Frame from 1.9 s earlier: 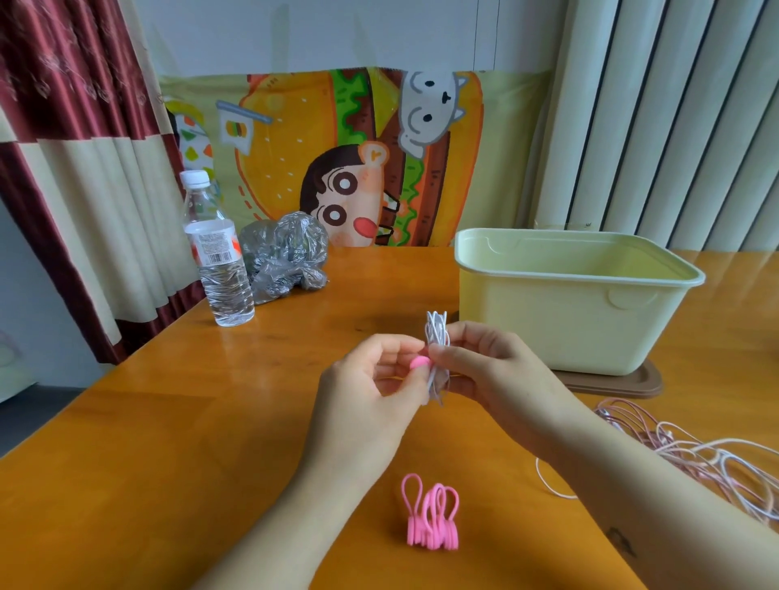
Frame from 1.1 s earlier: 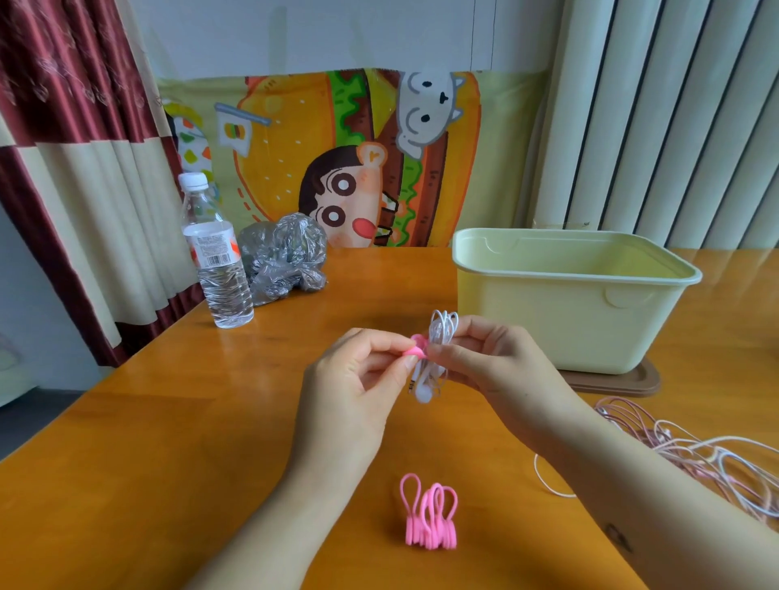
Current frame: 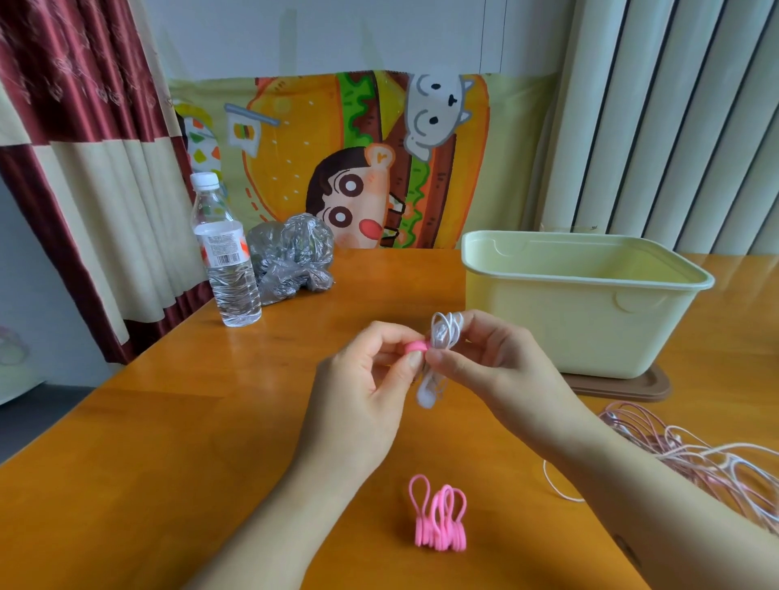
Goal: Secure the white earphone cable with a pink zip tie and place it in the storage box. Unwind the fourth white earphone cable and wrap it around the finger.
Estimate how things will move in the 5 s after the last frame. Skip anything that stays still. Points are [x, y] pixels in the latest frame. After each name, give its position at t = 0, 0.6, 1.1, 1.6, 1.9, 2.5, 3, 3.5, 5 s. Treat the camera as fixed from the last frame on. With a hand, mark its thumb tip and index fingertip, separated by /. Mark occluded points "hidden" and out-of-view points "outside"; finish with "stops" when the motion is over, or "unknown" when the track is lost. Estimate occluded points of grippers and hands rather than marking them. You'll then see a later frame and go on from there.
white wired earphones: [439, 347] [431, 348] [418, 350] [419, 354] [424, 359] [538, 209] hidden hidden hidden
pink cable tie: [416, 347] [434, 355] [429, 362] [425, 370] [428, 381] [558, 221] hidden hidden hidden
white wired earphones: [735, 465] [735, 465] [735, 465] [735, 465] [735, 465] [735, 465] [735, 465] [735, 465] outside
tangle of pink and red earphone cables: [689, 457] [689, 457] [689, 457] [689, 457] [689, 457] [689, 457] [689, 457] [689, 457] outside
left hand: [418, 350]/[434, 340] [426, 363]/[430, 353] [423, 367]/[424, 369] [427, 361]/[427, 359] [415, 358]/[421, 346] [432, 379]/[446, 364] [427, 376]/[443, 365] [618, 438]/[639, 430] [554, 266]/[620, 323]
right hand: [429, 355]/[424, 345] [413, 385]/[411, 342] [420, 368]/[429, 386] [414, 373]/[397, 364] [422, 364]/[410, 385] [537, 217]/[544, 207] [579, 297]/[562, 299] outside/[759, 520] outside

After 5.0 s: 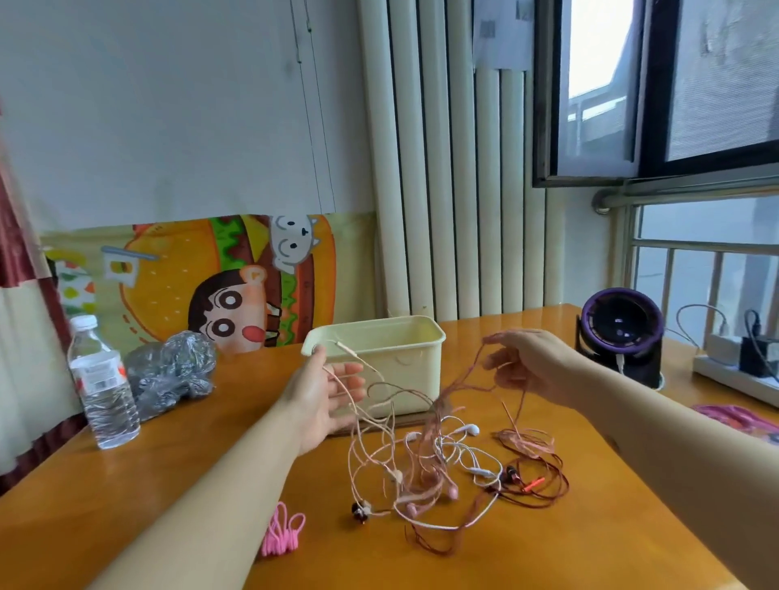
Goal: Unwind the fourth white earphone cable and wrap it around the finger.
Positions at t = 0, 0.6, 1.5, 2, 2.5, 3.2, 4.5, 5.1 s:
white wired earphones: [460, 456] [445, 449] [458, 436] [460, 371] [457, 318] [455, 298] [415, 265] [396, 243]
tangle of pink and red earphone cables: [444, 468] [460, 480] [452, 484] [484, 465] [468, 462] stops
left hand: [325, 347]/[364, 371] [398, 447]/[391, 411] [420, 526]/[434, 486] [420, 452]/[428, 454] [454, 316]/[429, 293] [451, 217]/[460, 224] [365, 217]/[377, 241] [414, 265]/[426, 267]
right hand: [491, 341]/[476, 348] [459, 388]/[462, 396] [465, 446]/[462, 432] [458, 294]/[454, 305] [426, 180]/[415, 191] [413, 177]/[406, 193] [415, 232]/[413, 250] [398, 194]/[389, 212]

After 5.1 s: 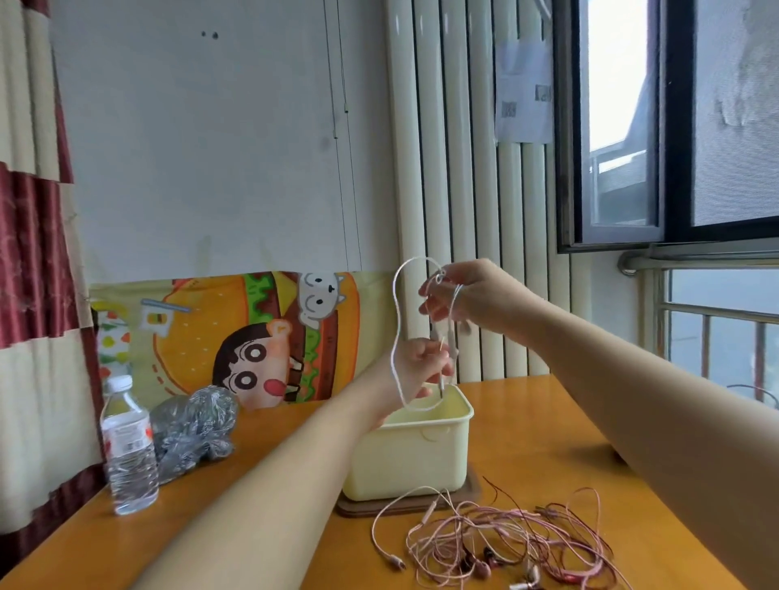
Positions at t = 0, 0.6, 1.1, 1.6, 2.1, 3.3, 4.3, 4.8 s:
white wired earphones: [428, 328] [314, 469] [234, 504] [249, 525] [232, 507] [251, 521] [289, 522] [270, 438]
left hand: [447, 351]/[458, 354] [295, 376]/[314, 392] [165, 461]/[175, 454] [166, 484]/[171, 464] [204, 408]/[200, 365] [207, 437]/[224, 407] [309, 477]/[314, 468] [279, 396]/[288, 369]
right hand: [432, 283]/[423, 300] [328, 415]/[315, 403] [353, 374]/[335, 384] [310, 390]/[298, 425] [312, 388]/[268, 435] [301, 426]/[302, 423] [302, 439]/[292, 440] [265, 417]/[273, 436]

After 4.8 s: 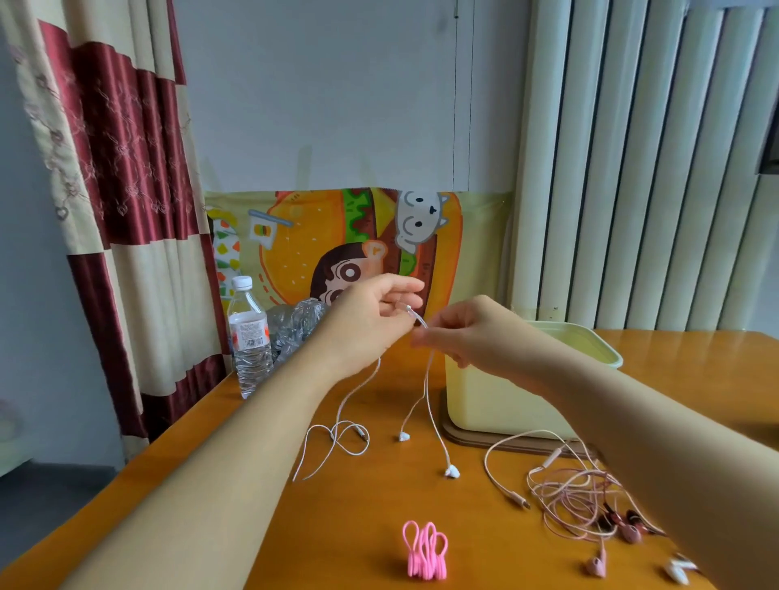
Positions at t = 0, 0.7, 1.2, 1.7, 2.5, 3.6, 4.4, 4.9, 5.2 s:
white wired earphones: [408, 353] [405, 355] [419, 348] [404, 308] [429, 401] [377, 415] [403, 424] [368, 393] [371, 395]
left hand: [416, 309]/[427, 280] [416, 282]/[425, 273] [429, 270]/[433, 266] [347, 291]/[360, 315] [409, 341]/[427, 351] [348, 369]/[363, 360] [404, 393]/[425, 413] [350, 358]/[370, 350] [358, 365]/[382, 360]
right hand: [405, 329]/[415, 351] [418, 242]/[398, 253] [407, 236]/[390, 247] [459, 306]/[453, 315] [410, 327]/[389, 343] [381, 421]/[376, 445] [403, 364]/[412, 382] [382, 405]/[402, 428] [388, 414]/[384, 441]

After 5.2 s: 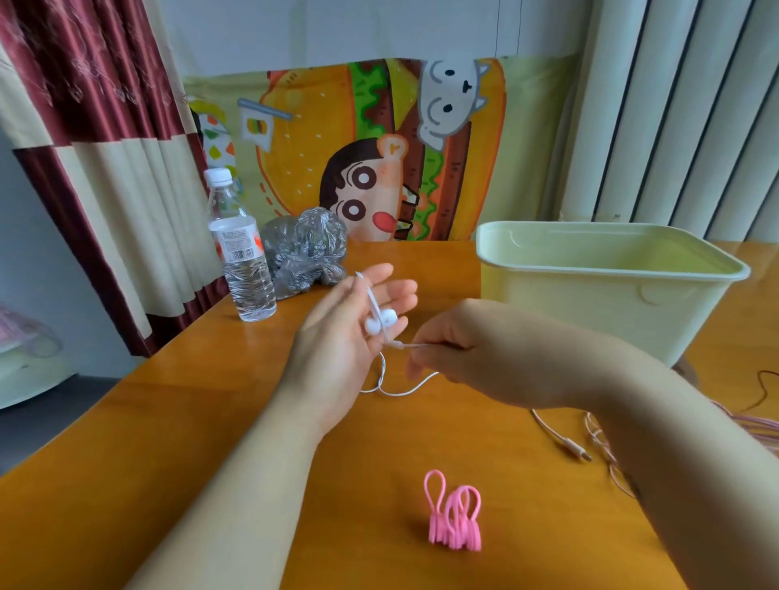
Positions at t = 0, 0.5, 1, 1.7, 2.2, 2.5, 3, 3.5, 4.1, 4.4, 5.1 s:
white wired earphones: [380, 316] [434, 369] [375, 328] [383, 322] [387, 320] [357, 311] [419, 335] [364, 303] [415, 360] [406, 349] [396, 351]
left hand: [362, 276]/[396, 269] [440, 314]/[474, 345] [363, 287]/[402, 291] [370, 288]/[409, 283] [375, 270]/[411, 266] [345, 275]/[375, 262] [402, 326]/[419, 365] [348, 272]/[389, 254] [414, 309]/[463, 343] [411, 296]/[424, 333] [403, 308]/[403, 347]
right hand: [404, 342]/[399, 378] [448, 255]/[450, 294] [397, 340]/[421, 372] [391, 356]/[398, 386] [408, 311]/[428, 348] [403, 363]/[403, 388] [478, 249]/[467, 285] [412, 343]/[414, 377] [416, 295]/[437, 335] [415, 292]/[438, 338] [417, 327]/[400, 336]

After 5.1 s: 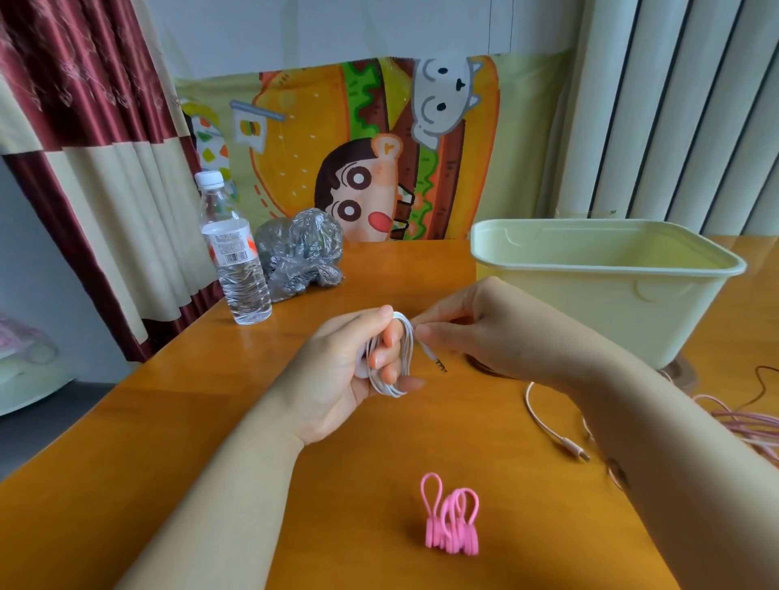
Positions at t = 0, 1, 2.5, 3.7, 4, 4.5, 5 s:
white wired earphones: [389, 353] [405, 355] [426, 365] [422, 364] [432, 345] [427, 362] [424, 359]
left hand: [396, 310]/[397, 349] [414, 319]/[427, 340] [441, 367]/[455, 360] [431, 337]/[450, 343] [450, 350]/[459, 358] [455, 382]/[457, 391] [445, 342]/[478, 377]
right hand: [411, 328]/[394, 338] [427, 336]/[427, 348] [443, 367]/[449, 375] [425, 360]/[442, 373] [436, 335]/[447, 344] [432, 365]/[442, 370] [433, 346]/[449, 355]

